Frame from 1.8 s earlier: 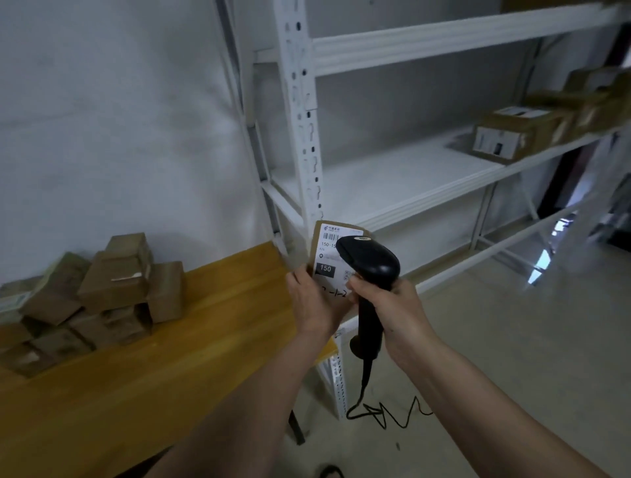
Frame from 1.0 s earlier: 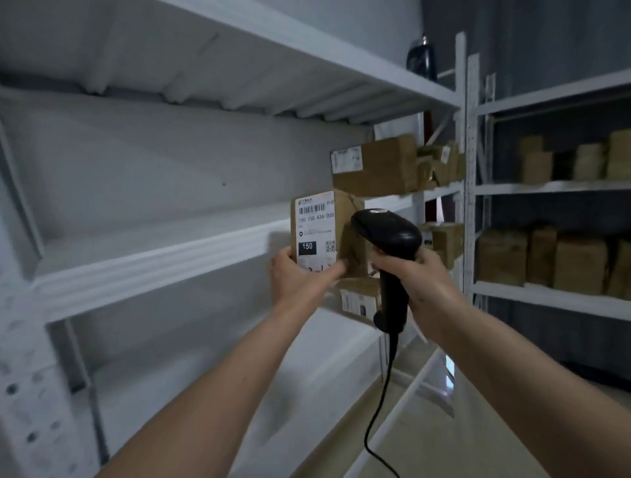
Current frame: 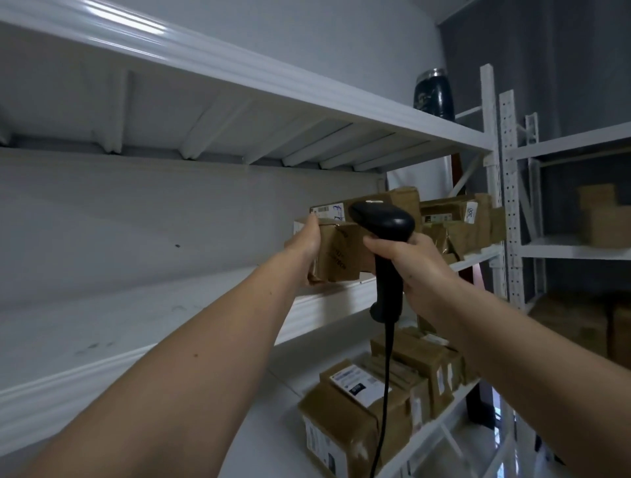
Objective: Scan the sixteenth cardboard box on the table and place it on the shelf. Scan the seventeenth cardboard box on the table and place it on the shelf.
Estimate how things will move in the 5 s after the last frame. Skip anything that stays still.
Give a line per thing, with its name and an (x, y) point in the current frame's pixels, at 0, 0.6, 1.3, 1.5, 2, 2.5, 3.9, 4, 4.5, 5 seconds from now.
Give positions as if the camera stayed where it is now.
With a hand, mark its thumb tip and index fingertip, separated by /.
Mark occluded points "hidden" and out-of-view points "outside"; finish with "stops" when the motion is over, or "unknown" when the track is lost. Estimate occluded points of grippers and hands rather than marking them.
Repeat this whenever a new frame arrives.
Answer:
black handheld barcode scanner: (387, 256) (412, 265) (377, 281) (333, 296) outside hidden hidden hidden hidden hidden
small cardboard box labeled 150: (337, 251) (365, 260) (349, 256) (349, 256) (349, 256) hidden hidden hidden hidden hidden
left hand: (315, 216)/(329, 244) (375, 238)/(340, 229) (336, 276)/(331, 277) (296, 292)/(287, 292) outside unknown
right hand: (363, 240)/(367, 235) (392, 254)/(395, 249) (357, 270)/(354, 264) (309, 282)/(308, 273) outside unknown

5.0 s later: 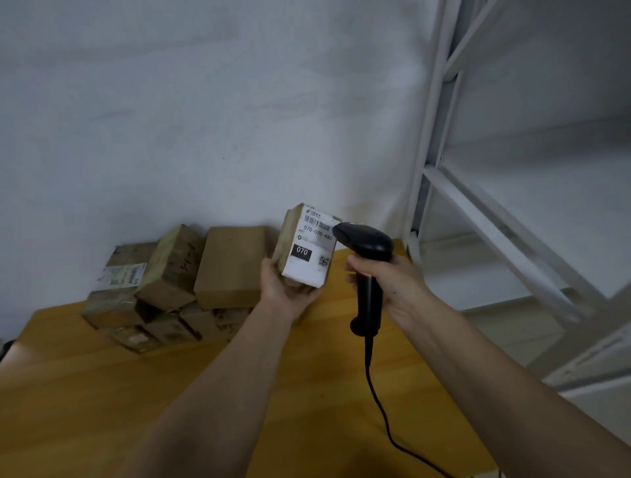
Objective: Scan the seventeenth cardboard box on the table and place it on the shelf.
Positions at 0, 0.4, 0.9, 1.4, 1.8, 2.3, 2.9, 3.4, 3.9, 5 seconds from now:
black handheld barcode scanner: (368, 274) (394, 296) (402, 301) (401, 305) (443, 340) outside outside outside outside outside
small cardboard box labeled 070: (308, 246) (322, 248) (321, 249) (341, 261) (389, 361) outside outside outside outside outside
left hand: (280, 258)/(304, 253) (296, 267)/(327, 257) (294, 268)/(322, 255) (311, 267)/(340, 266) (394, 333)/(369, 333) outside/(545, 460) outside outside outside outside
right hand: (345, 261)/(348, 259) (365, 282)/(364, 281) (371, 289)/(367, 289) (373, 293)/(374, 289) (416, 324)/(419, 323) outside outside outside outside outside

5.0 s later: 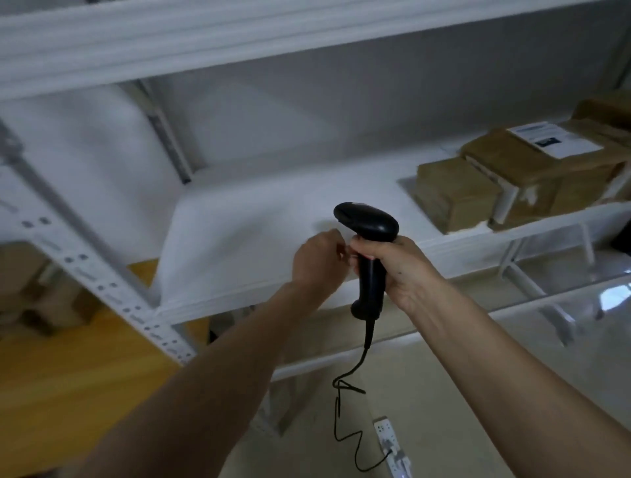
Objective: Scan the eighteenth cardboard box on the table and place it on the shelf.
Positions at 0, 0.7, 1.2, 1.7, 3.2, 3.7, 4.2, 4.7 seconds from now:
black handheld barcode scanner: (371, 256) (9, 437) outside outside outside (24, 335) (58, 372) (69, 368)
wide flat cardboard box with small white label: (20, 276) (20, 276) (20, 276) (20, 276) (18, 248) (66, 335) (83, 355) (90, 357)
left hand: (341, 249)/(339, 253) outside outside outside outside (45, 359)/(50, 329) (53, 402)/(75, 377) (54, 369)/(58, 382)
right hand: (347, 246)/(348, 244) outside outside outside outside (17, 328)/(15, 329) (47, 364)/(54, 364) (53, 358)/(69, 360)

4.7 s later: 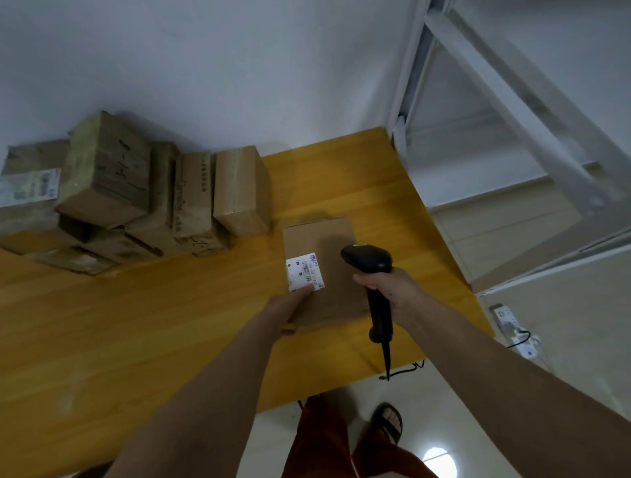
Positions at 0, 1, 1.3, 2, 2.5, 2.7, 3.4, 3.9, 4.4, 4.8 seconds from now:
black handheld barcode scanner: (377, 289) (391, 258) (397, 252) (440, 280) (531, 359) (611, 403) outside outside outside outside
wide flat cardboard box with small white label: (323, 271) (332, 220) (337, 210) (358, 249) (454, 389) (507, 414) outside outside outside outside
left hand: (314, 287)/(300, 300) (305, 256)/(272, 207) (300, 242)/(270, 186) (328, 257)/(287, 219) (416, 330)/(387, 310) (474, 354)/(439, 327) outside outside outside outside
right hand: (350, 278)/(358, 278) (366, 270)/(372, 256) (372, 266)/(376, 256) (404, 291)/(416, 275) (493, 353)/(501, 350) (565, 384)/(575, 382) outside outside outside outside

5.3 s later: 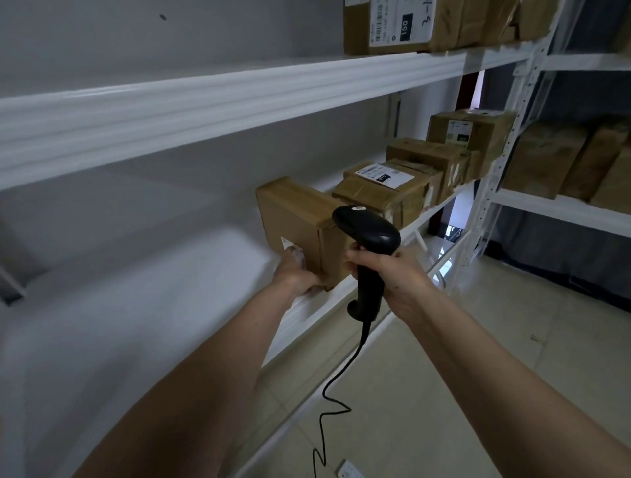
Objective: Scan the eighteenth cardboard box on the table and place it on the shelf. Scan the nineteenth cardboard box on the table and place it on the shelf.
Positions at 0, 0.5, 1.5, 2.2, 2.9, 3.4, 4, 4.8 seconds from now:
black handheld barcode scanner: (370, 258) (306, 354) outside outside outside outside outside outside
left hand: (332, 281)/(305, 252) (267, 357)/(266, 360) outside outside outside outside outside outside
right hand: (346, 258)/(349, 251) (278, 365)/(281, 356) unknown

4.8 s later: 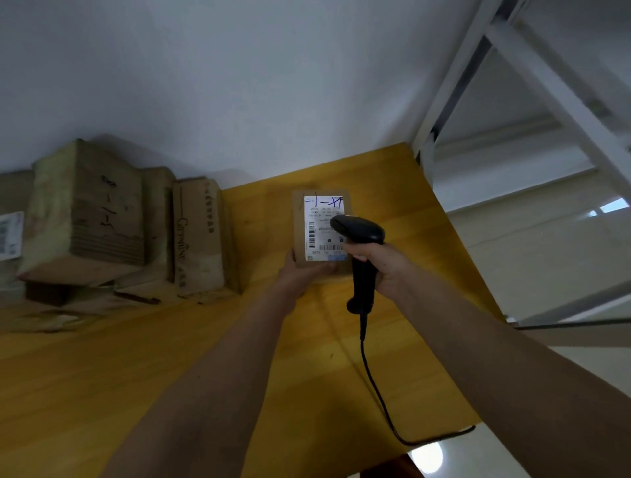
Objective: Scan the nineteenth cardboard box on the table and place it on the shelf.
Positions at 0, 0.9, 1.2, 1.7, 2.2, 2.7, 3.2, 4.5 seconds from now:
black handheld barcode scanner: (362, 260) (429, 258) (442, 265) (469, 322) outside hidden hidden hidden
cardboard box with blue handwriting on label: (321, 233) (292, 127) (289, 119) (378, 285) (476, 416) outside hidden hidden
left hand: (335, 264)/(304, 250) (333, 208)/(263, 173) (334, 207)/(264, 169) (380, 310)/(351, 279) (532, 452)/(471, 385) outside unknown
right hand: (337, 250)/(342, 250) (398, 257)/(396, 253) (409, 267)/(407, 260) (438, 316)/(437, 306) outside unknown

